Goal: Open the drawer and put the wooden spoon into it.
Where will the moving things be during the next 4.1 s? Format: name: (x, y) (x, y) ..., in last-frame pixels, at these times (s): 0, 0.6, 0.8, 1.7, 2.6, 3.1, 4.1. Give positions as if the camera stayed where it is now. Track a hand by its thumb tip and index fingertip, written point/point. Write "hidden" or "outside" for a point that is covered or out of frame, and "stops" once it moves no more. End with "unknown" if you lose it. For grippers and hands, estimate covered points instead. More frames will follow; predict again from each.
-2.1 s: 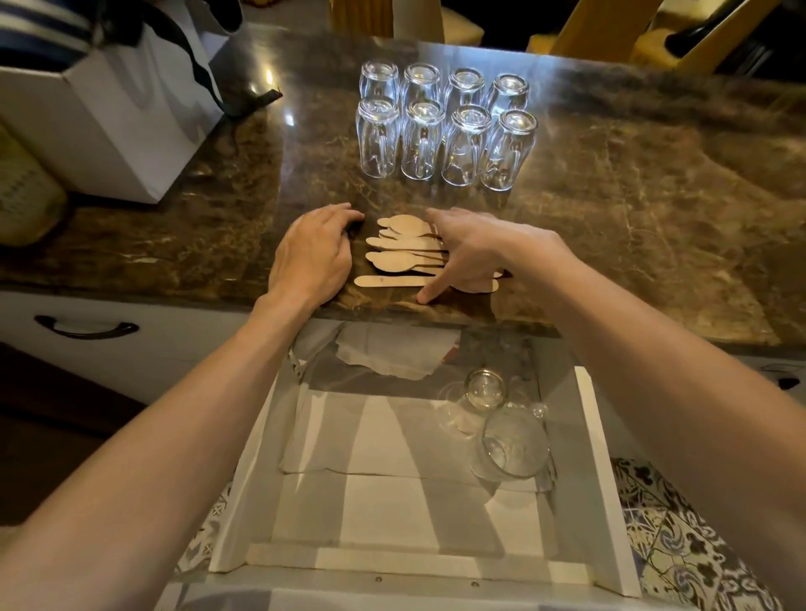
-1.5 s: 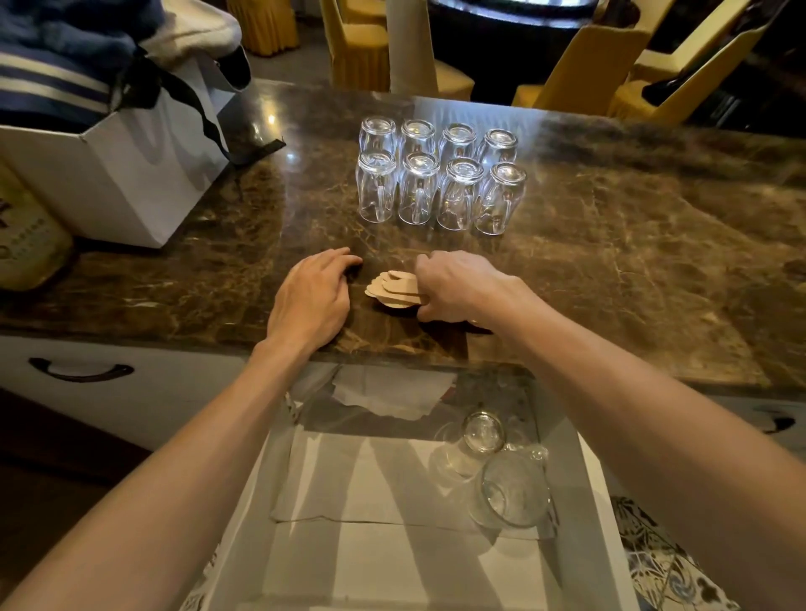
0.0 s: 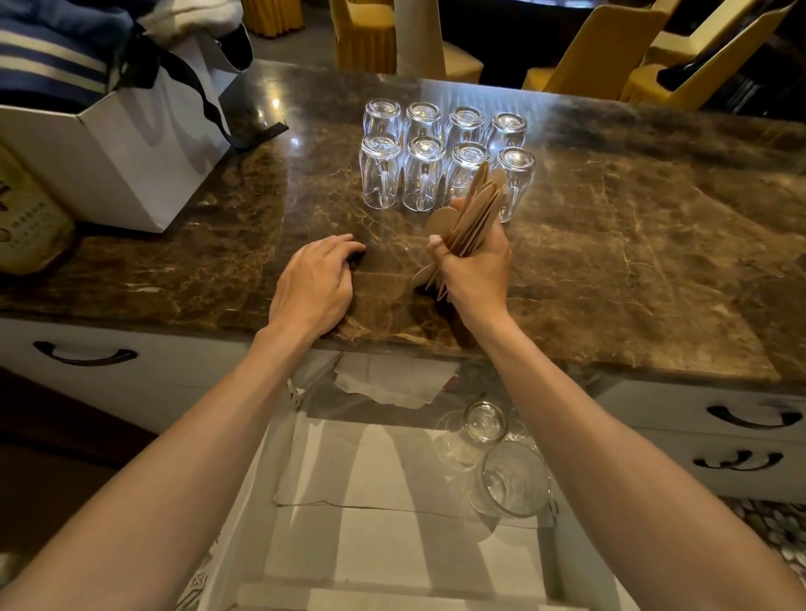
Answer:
bundle of wooden spoons: (466, 229) (445, 231) (445, 229) (441, 237) (446, 282) (396, 447) (471, 561)
right hand: (430, 233)/(449, 214) (408, 222)/(427, 229) (407, 209)/(427, 225) (414, 222)/(428, 242) (401, 288)/(426, 299) (366, 470)/(372, 441) (463, 578)/(464, 559)

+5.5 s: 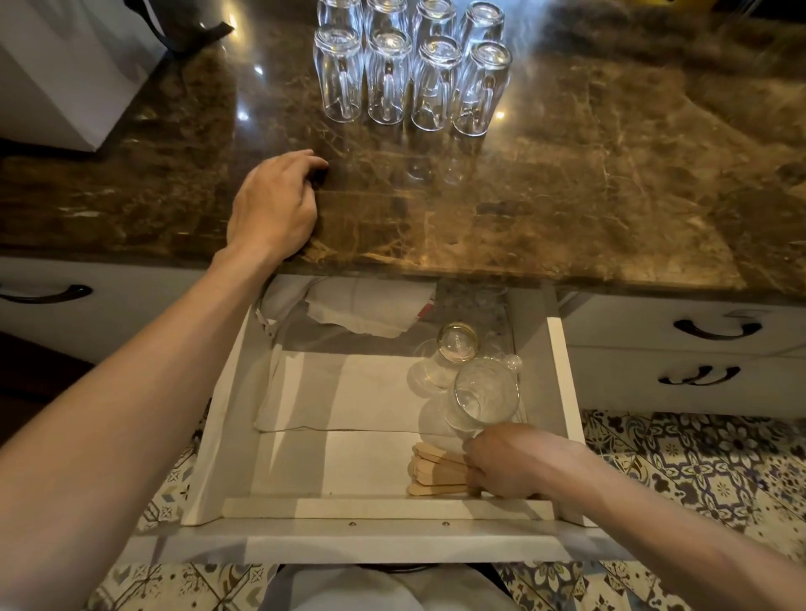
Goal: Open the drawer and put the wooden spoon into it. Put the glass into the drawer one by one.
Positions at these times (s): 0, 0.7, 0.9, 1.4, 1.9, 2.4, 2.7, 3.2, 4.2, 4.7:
bundle of wooden spoons: (463, 470) (468, 445) stops
small clear glass with handle: (339, 76) (339, 76) (339, 76) (339, 76) (318, 42) (323, 46) (323, 40) (316, 45) (276, 64) (267, 148)
small clear glass with handle: (387, 78) (387, 78) (387, 78) (387, 78) (369, 41) (374, 45) (373, 41) (370, 32) (353, 63) (342, 146)
left hand: (306, 177)/(322, 157) (304, 173)/(318, 152) (303, 162)/(305, 135) (337, 87)/(327, 76) (340, 74)/(325, 64) (342, 78)/(329, 63) (337, 77)/(325, 59) (330, 87)/(313, 63) (294, 139)/(277, 89) (283, 229)/(273, 193)
right hand: (471, 467)/(485, 469) (382, 237)/(373, 246) (380, 145)/(376, 148) (368, 85)/(379, 85) (364, 73)/(371, 75) (367, 76)/(371, 79) (368, 75)/(373, 80) (367, 73)/(370, 71) (362, 140)/(364, 124) (353, 231)/(349, 206)

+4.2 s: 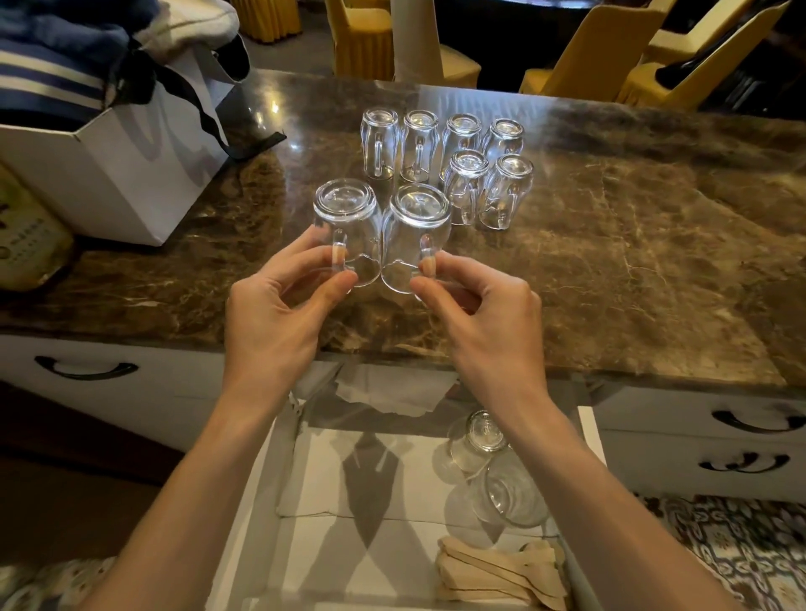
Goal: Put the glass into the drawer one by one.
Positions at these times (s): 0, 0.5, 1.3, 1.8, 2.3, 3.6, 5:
small clear glass with handle: (348, 232) (335, 298) (336, 420) (357, 418) (349, 416) (317, 413) hidden
small clear glass with handle: (414, 237) (402, 302) (392, 422) (398, 428) (386, 429) (351, 434) (360, 422)
left hand: (353, 277)/(341, 237) (339, 360)/(332, 326) (343, 472)/(343, 461) (363, 457)/(361, 443) (356, 452)/(357, 442) (330, 443)/(329, 428) (458, 221)/(451, 206)
right hand: (413, 279)/(415, 267) (402, 361)/(400, 341) (387, 478)/(387, 468) (393, 461)/(392, 465) (374, 462)/(377, 467) (342, 466)/(347, 454) (503, 219)/(508, 213)

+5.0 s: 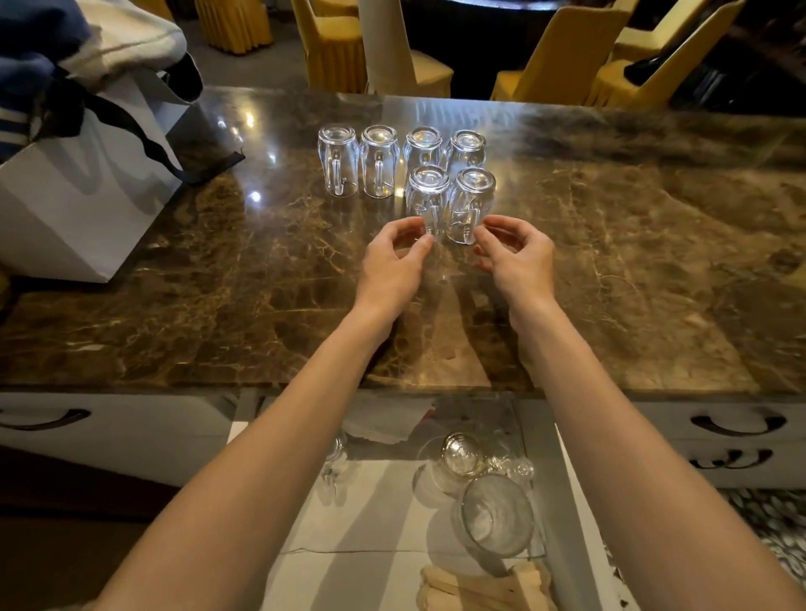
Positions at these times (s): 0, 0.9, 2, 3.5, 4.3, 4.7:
small clear glass with handle: (426, 202) (433, 197) (424, 208) (371, 310) (364, 434) (371, 458)
small clear glass with handle: (470, 205) (477, 199) (472, 206) (438, 310) (429, 439) (428, 464)
left hand: (428, 234)/(422, 218) (446, 218)/(435, 208) (434, 229)/(426, 214) (380, 368)/(380, 331) (373, 511)/(375, 467) (376, 525)/(375, 494)
right hand: (476, 229)/(481, 222) (463, 220)/(471, 213) (459, 229)/(462, 224) (425, 371)/(429, 341) (414, 514)/(414, 498) (409, 524)/(410, 513)

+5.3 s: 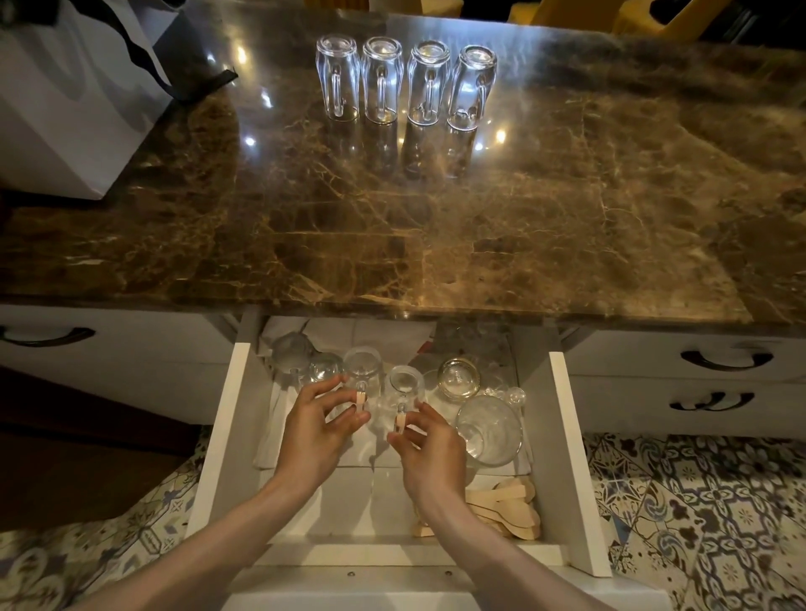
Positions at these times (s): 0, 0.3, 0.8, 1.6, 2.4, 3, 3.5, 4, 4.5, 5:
small clear glass with handle: (403, 391) (406, 382) (420, 370) (418, 364) (412, 353) stops
left hand: (368, 413)/(367, 397) (371, 406)/(371, 391) (378, 409)/(378, 393) (382, 412)/(384, 401) (385, 381)/(390, 367) (342, 242)/(360, 236) (322, 140)/(332, 137) (330, 114)/(323, 102) (343, 101)/(337, 92) (347, 98)/(342, 90)
right hand: (391, 431)/(387, 429) (389, 418)/(387, 408) (394, 404)/(395, 393) (399, 397)/(396, 387) (393, 375)/(391, 358) (389, 242)/(384, 224) (382, 152)/(382, 141) (376, 113)/(393, 109) (368, 100)/(377, 100) (371, 91)/(377, 93)

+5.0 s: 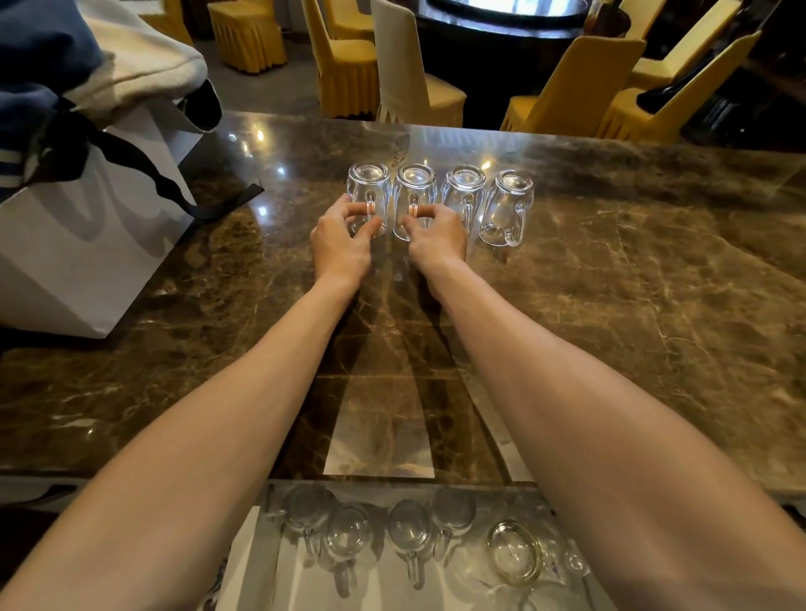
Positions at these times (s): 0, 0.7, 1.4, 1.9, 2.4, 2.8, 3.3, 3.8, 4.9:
small clear glass with handle: (368, 199) (368, 201) (357, 241) (334, 300) (323, 402) (297, 563) outside (321, 589) (323, 604)
small clear glass with handle: (414, 202) (415, 203) (415, 242) (405, 307) (401, 417) (393, 558) outside (382, 591) (389, 588)
left hand: (379, 220)/(373, 211) (372, 225)/(370, 208) (358, 272)/(352, 244) (331, 336)/(321, 297) (316, 456)/(307, 404) outside/(302, 570) outside outside/(330, 607) outside
right hand: (404, 213)/(410, 212) (408, 216)/(411, 213) (413, 270)/(409, 266) (406, 346)/(402, 330) (407, 474)/(396, 449) outside/(385, 594) outside outside outside

